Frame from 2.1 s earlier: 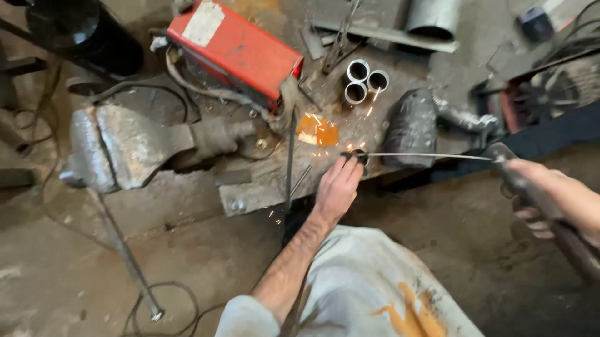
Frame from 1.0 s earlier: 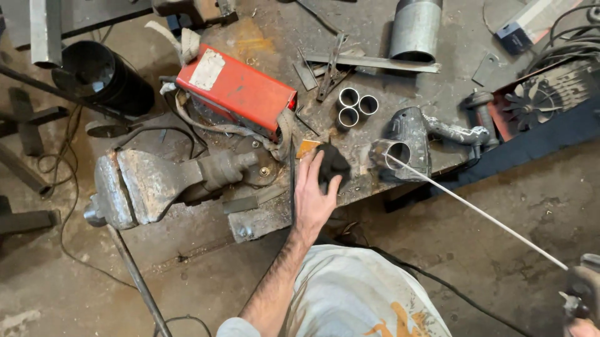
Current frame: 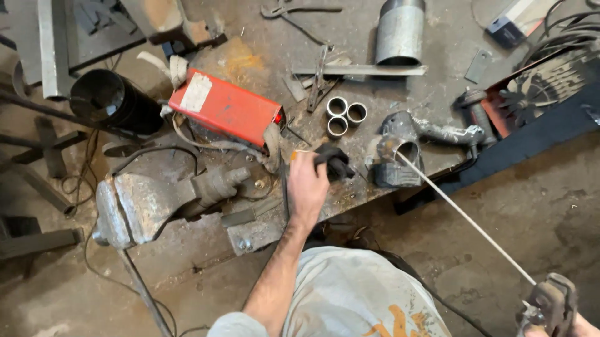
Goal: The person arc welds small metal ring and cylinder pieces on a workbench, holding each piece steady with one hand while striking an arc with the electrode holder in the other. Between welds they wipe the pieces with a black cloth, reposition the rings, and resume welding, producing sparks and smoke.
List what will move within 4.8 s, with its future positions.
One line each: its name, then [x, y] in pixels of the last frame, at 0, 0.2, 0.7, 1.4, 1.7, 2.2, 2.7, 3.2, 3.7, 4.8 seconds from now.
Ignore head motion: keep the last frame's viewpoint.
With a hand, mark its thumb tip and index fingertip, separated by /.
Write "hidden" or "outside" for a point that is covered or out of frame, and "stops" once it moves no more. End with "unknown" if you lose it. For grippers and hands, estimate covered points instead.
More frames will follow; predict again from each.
electrode holder with welding rod: [550, 305] [541, 307] [529, 302] [526, 288] [574, 268] [520, 256] [512, 268] [529, 269] [527, 280] [520, 266]
short metal cylinder with square base: [398, 152] [390, 153] [378, 155] [380, 150] [387, 160] [299, 136] [299, 136] [297, 129] [295, 122] [307, 182]
black cloth: [334, 162] [344, 144] [345, 155] [356, 149] [346, 145] [314, 193] [304, 197] [343, 87] [341, 81] [341, 81]
left hand: [323, 162]/[317, 158] [333, 151]/[328, 148] [347, 171]/[341, 164] [362, 156]/[357, 142] [339, 156]/[337, 139] [311, 188]/[299, 184] [287, 187]/[284, 185] [324, 114]/[317, 98] [317, 143]/[302, 115] [314, 198]/[290, 167]
right hand: [590, 326]/[551, 297] [577, 319]/[538, 297] [542, 302]/[526, 287] [538, 282]/[524, 274] [560, 289]/[553, 271] [533, 263]/[509, 258] [521, 274]/[500, 266] [541, 279]/[518, 274] [539, 291]/[514, 285] [531, 275]/[508, 273]

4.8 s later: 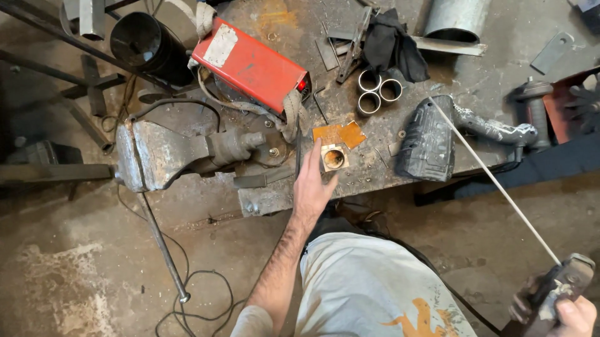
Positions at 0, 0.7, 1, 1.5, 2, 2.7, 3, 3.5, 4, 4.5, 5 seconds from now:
electrode holder with welding rod: [558, 292] [538, 295] [531, 297] [542, 295] [538, 292] [531, 301] [532, 300] [531, 298] [532, 299] [546, 301] [542, 301]
short metal cylinder with square base: [333, 158] [336, 160] [333, 158] [329, 155] [343, 163] [346, 159] [347, 161] [350, 168] [345, 163] [352, 167] [352, 167]
left hand: [337, 176]/[317, 139] [340, 176]/[323, 136] [335, 167]/[358, 131] [318, 179]/[296, 147] [339, 178]/[326, 163] [352, 173]/[343, 148] [347, 179]/[339, 154] [353, 184]/[342, 158] [347, 185]/[334, 145] [326, 188]/[315, 160] [343, 202]/[318, 167]
right hand: [568, 305]/[540, 296] [548, 310]/[524, 300] [538, 307]/[517, 295] [549, 307]/[526, 296] [545, 304]/[526, 289] [540, 308]/[521, 297] [540, 308]/[518, 299] [538, 306]/[517, 294] [539, 309]/[519, 296] [551, 311]/[536, 295] [551, 313]/[531, 295]

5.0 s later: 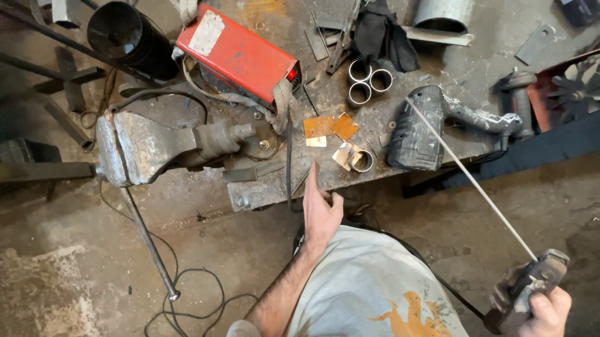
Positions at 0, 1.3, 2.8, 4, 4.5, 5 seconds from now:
electrode holder with welding rod: [532, 286] [521, 298] [426, 326] [278, 285] [283, 287] [288, 285]
short metal cylinder with square base: [356, 159] [345, 158] [321, 146] stops
left hand: [337, 194]/[312, 160] [348, 171]/[344, 142] [336, 245]/[348, 215] [182, 243]/[180, 219] [190, 236]/[189, 211] [194, 236]/[193, 213]
right hand: [541, 297]/[522, 282] [524, 306]/[507, 295] [406, 329]/[429, 320] [266, 303]/[292, 279] [280, 305]/[295, 278] [280, 299]/[303, 276]

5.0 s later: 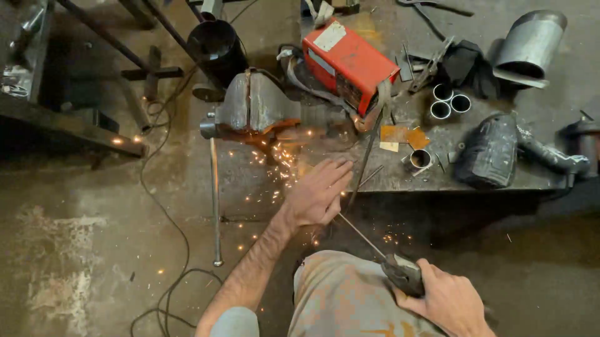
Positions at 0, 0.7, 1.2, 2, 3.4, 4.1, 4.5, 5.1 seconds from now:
electrode holder with welding rod: [403, 275] [407, 273] [404, 275] outside outside outside outside outside
short metal cylinder with square base: [419, 160] [419, 160] [419, 160] [419, 160] [443, 183] [445, 184] [449, 185] [440, 179]
left hand: [336, 198]/[349, 173] [337, 196]/[352, 173] [335, 196]/[351, 173] [362, 169]/[371, 151] [441, 187]/[477, 176] [438, 188]/[473, 176] [440, 176]/[476, 170] [426, 180]/[458, 170]
right hand: [393, 288]/[422, 268] [402, 294]/[427, 260] [396, 290]/[422, 262] outside outside outside outside [439, 335]/outside

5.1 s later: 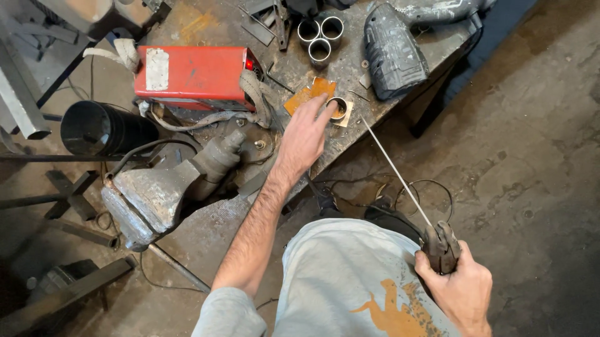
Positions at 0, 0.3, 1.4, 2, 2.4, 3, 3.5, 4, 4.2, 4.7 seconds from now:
electrode holder with welding rod: [441, 248] [457, 241] [457, 243] [454, 240] [447, 244] [444, 246] [442, 244] [437, 241] [440, 242] [446, 267]
left hand: [317, 130]/[332, 102] [298, 134]/[291, 102] [314, 126]/[300, 88] [311, 121]/[300, 82] [323, 115]/[336, 82] [330, 112]/[344, 80] [318, 122]/[332, 96] [324, 125]/[330, 93] [315, 96]/[315, 73] outside
right hand: [419, 252]/[444, 246] [434, 245]/[461, 225] [435, 246]/[457, 233] [431, 245]/[454, 228] [426, 249]/[451, 230] [422, 250]/[445, 229] [419, 249]/[445, 229] [416, 246]/[442, 229] [419, 247]/[444, 230] [425, 268]/[451, 247]

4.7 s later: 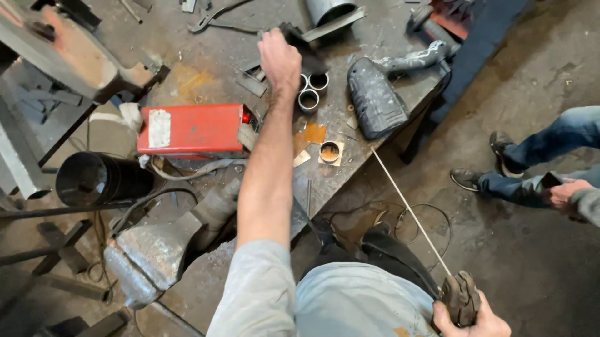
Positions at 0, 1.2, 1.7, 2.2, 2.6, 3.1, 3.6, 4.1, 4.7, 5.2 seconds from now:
electrode holder with welding rod: [459, 299] [452, 279] [442, 273] [442, 270] [440, 269] [437, 267] [434, 265] [433, 266] [448, 267] [444, 266]
short metal cylinder with square base: [330, 152] [352, 152] [353, 152] [351, 152] [350, 152] [349, 152] hidden hidden [346, 154] [347, 153]
black cloth: [302, 49] [321, 136] [319, 133] [319, 133] [319, 132] stops
left hand: [291, 40]/[278, 31] [331, 163]/[337, 145] [331, 166]/[337, 146] [331, 164]/[336, 145] [329, 164]/[335, 145] [329, 164]/[334, 145] [332, 165]/[339, 146] [334, 168]/[336, 160] [327, 168]/[333, 147] [327, 166]/[333, 147]
right hand: [438, 300]/[461, 276] [433, 286]/[451, 270] [426, 280]/[446, 266] [423, 279]/[445, 268] [422, 277]/[442, 262] [419, 276]/[442, 263] [418, 275]/[437, 261] [415, 276]/[434, 259] [428, 273]/[448, 265] [425, 274]/[444, 262]

